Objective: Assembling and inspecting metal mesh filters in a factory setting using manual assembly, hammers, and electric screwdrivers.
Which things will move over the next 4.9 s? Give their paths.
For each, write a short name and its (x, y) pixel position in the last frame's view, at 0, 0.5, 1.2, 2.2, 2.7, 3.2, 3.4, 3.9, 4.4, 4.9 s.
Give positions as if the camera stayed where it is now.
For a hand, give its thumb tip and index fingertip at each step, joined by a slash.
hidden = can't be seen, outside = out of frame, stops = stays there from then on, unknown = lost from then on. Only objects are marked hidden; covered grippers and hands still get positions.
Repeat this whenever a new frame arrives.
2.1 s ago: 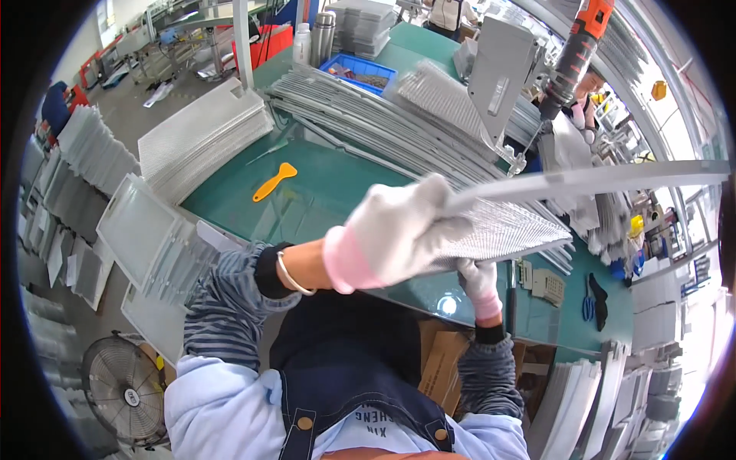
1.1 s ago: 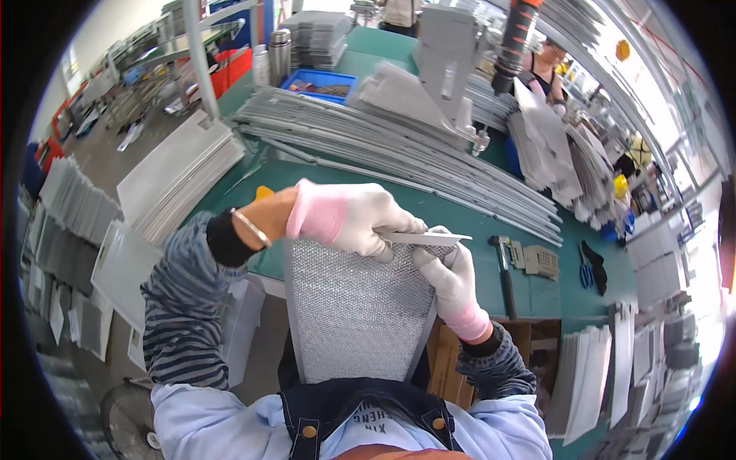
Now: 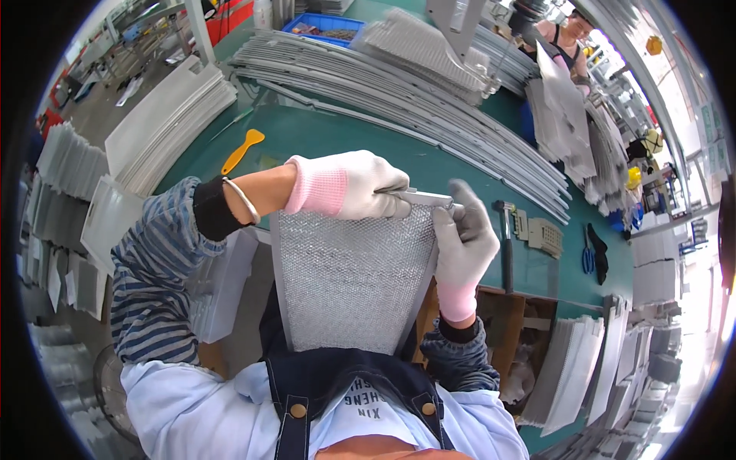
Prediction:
framed metal mesh filter: (351, 276) (342, 280) (332, 259) (341, 274) (340, 253) (423, 253) (428, 246) (412, 218) (402, 245) (398, 163)
left hand: (404, 218)/(389, 210) (396, 230)/(375, 203) (372, 174)/(372, 177) (383, 203)/(387, 186) unknown
right hand: (439, 212)/(456, 188) (418, 207)/(425, 201) (414, 174)/(417, 170) (417, 192)/(416, 189) (442, 173)/(433, 176) (527, 219)/(520, 214) (538, 225)/(533, 220) (547, 222)/(546, 215) (573, 274)/(552, 255) (491, 203)/(485, 196)

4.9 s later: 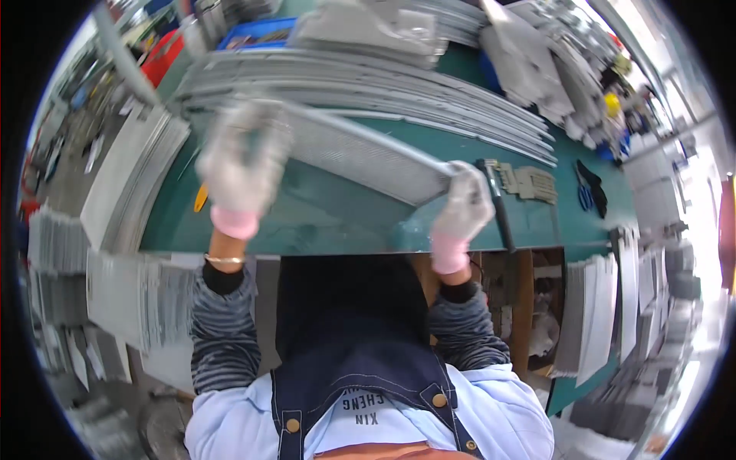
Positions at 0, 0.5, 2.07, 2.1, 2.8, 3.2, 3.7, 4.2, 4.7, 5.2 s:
framed metal mesh filter: (351, 155) (317, 132) (304, 133) (303, 134) (295, 136) (284, 140) (262, 195) (281, 177) (274, 155) (274, 152)
black-handled hammer with yellow tip: (497, 204) (497, 204) (431, 211) (417, 213) (492, 122) (457, 159) (455, 189) (459, 202) (449, 213) (481, 162)
left hand: (283, 139)/(274, 113) (423, 164)/(412, 128) (415, 159)/(398, 105) (414, 158)/(397, 104) (410, 154)/(394, 129) (404, 162)/(390, 140) (339, 279)/(298, 248) (364, 237)/(338, 200) (381, 184)/(369, 159) (381, 176)/(368, 154)
right hand: (464, 169)/(456, 162) (449, 159)/(434, 146) (440, 194)/(438, 176) (433, 194)/(430, 174) (469, 137)/(456, 102) (445, 169)/(423, 138) (453, 195)/(446, 177) (452, 207)/(447, 184) (445, 208)/(437, 190) (461, 165)/(448, 129)

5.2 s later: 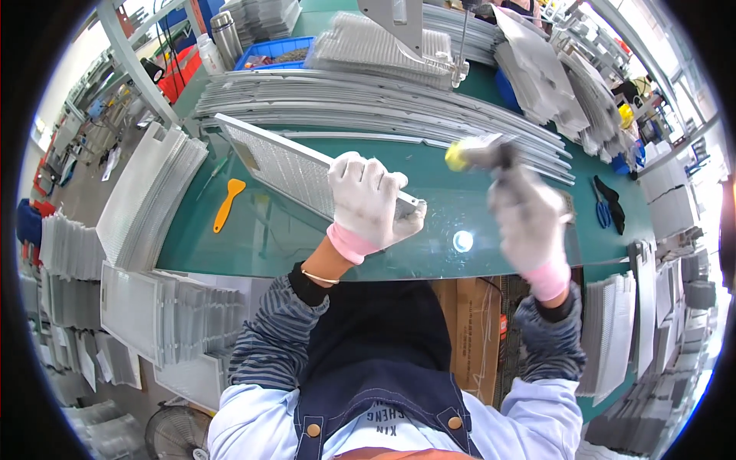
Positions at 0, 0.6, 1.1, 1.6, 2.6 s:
framed metal mesh filter: (305, 176) (284, 197) (310, 207) (285, 188) (293, 167)
black-handled hammer with yellow tip: (517, 195) (482, 221) (510, 202) stops
orange electric screwdriver with gray screw feeder: (408, 14) (408, 14) (469, 66) (447, 44) outside
left hand: (413, 203)/(400, 181) (396, 244)/(378, 227) (394, 276)/(370, 260) (401, 227)/(384, 205) (427, 218)/(416, 193)
right hand: (495, 194)/(483, 158) (466, 221)/(453, 195) (547, 73)/(547, 67) outside outside

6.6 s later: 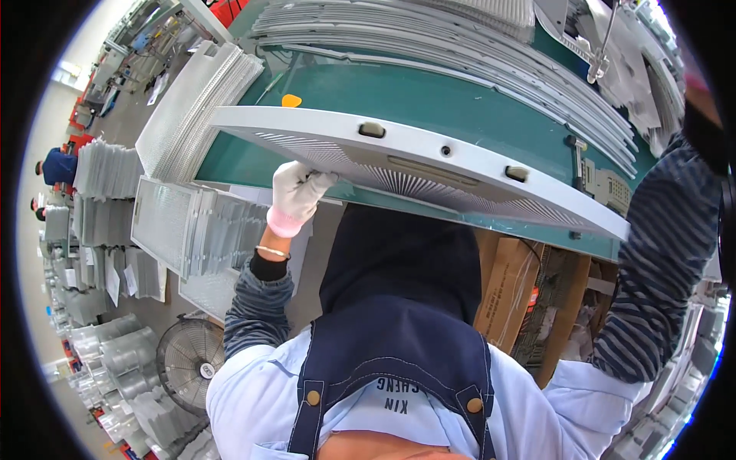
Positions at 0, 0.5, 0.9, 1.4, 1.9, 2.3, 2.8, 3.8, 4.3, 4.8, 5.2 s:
framed metal mesh filter: (420, 178) (408, 200) (441, 204) (439, 205) (432, 209) (427, 221) (402, 217) (404, 170) (403, 159) (402, 160) (391, 194)
orange electric screwdriver with gray screw feeder: hidden hidden hidden (484, 24) (554, 11) (589, 78) (560, 41) outside outside stops
orange plastic scraper: (290, 103) (290, 103) (290, 103) (290, 103) (290, 103) (290, 103) (290, 103) (337, 105) (416, 117) (468, 132) (439, 137)
left hand: (330, 175)/(330, 170) (353, 216)/(349, 197) (430, 178)/(425, 151) (434, 180)/(432, 155) (440, 173)/(425, 158) (441, 180)/(441, 159) (404, 174)/(391, 139) (325, 114)/(334, 98) (408, 125)/(419, 116) (463, 142)/(468, 133) (433, 153)/(442, 139)

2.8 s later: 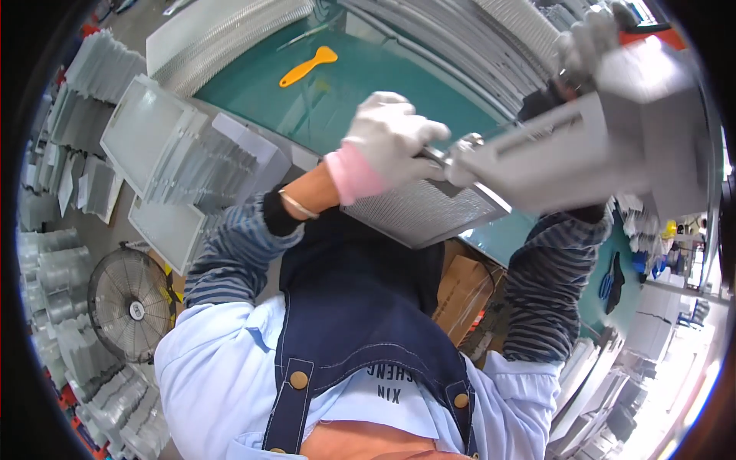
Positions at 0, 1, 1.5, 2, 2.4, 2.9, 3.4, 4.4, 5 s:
framed metal mesh filter: (420, 213) (415, 166) (418, 155) (417, 156) (396, 183) (395, 184) (408, 148) (419, 123) (425, 157)
orange electric screwdriver with gray screw feeder: (604, 121) (651, 85) (665, 73) stops
orange plastic scraper: (308, 67) (381, 78) (448, 123) (486, 157) (460, 151) (417, 182) (349, 164) (448, 176) (296, 53)
left hand: (437, 173)/(441, 136) (364, 82)/(380, 70) (438, 126)/(449, 122) (478, 163)/(484, 157) (450, 162)/(463, 152) (408, 187)/(419, 180) (337, 167)/(356, 158) (436, 184)/(451, 175) (310, 65)/(313, 46)
right hand: (634, 79)/(596, 32) (486, 205)/(500, 196) (488, 186)/(500, 174) (484, 184)/(501, 172) (473, 174)/(486, 162) (486, 175)/(495, 165) (462, 220)/(482, 182) (458, 213)/(480, 179) (436, 228)/(438, 216)

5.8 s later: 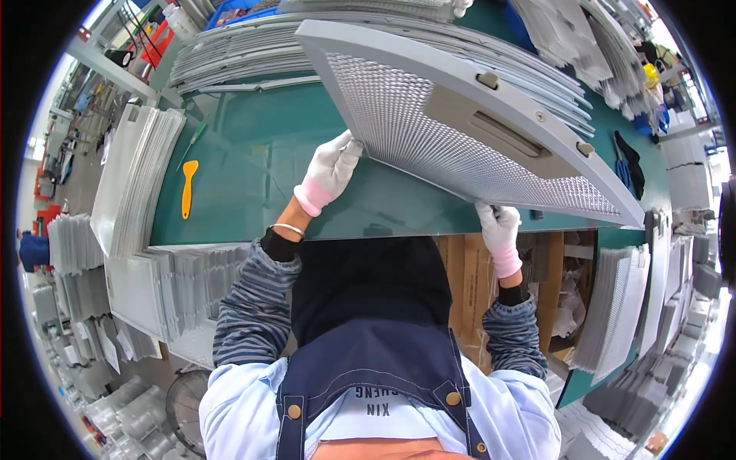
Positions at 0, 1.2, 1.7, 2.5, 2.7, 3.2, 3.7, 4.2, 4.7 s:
framed metal mesh filter: (443, 144) (346, 189) (323, 179) (329, 171) (329, 173) (507, 124) (514, 103) (179, 368) (170, 324)
thin green-handled pick: (193, 141) (211, 130) (388, 149) (392, 227) (326, 206) (187, 163) (187, 163) (187, 163) hidden
left hand: (358, 143)/(366, 128) (221, 129)/(215, 133) (387, 163)/(388, 144) (379, 247)/(389, 222) (279, 175)/(279, 158) (274, 118)/(276, 101) (321, 150)/(318, 143) (200, 407)/(202, 404) (152, 338)/(148, 339)
right hand: (476, 201)/(476, 201) (428, 201)/(444, 170) (407, 168)/(417, 144) (415, 161)/(418, 140) (402, 179)/(412, 148) (475, 211)/(478, 213) (467, 200)/(462, 195) (312, 273)/(303, 237) (376, 149)/(367, 138)

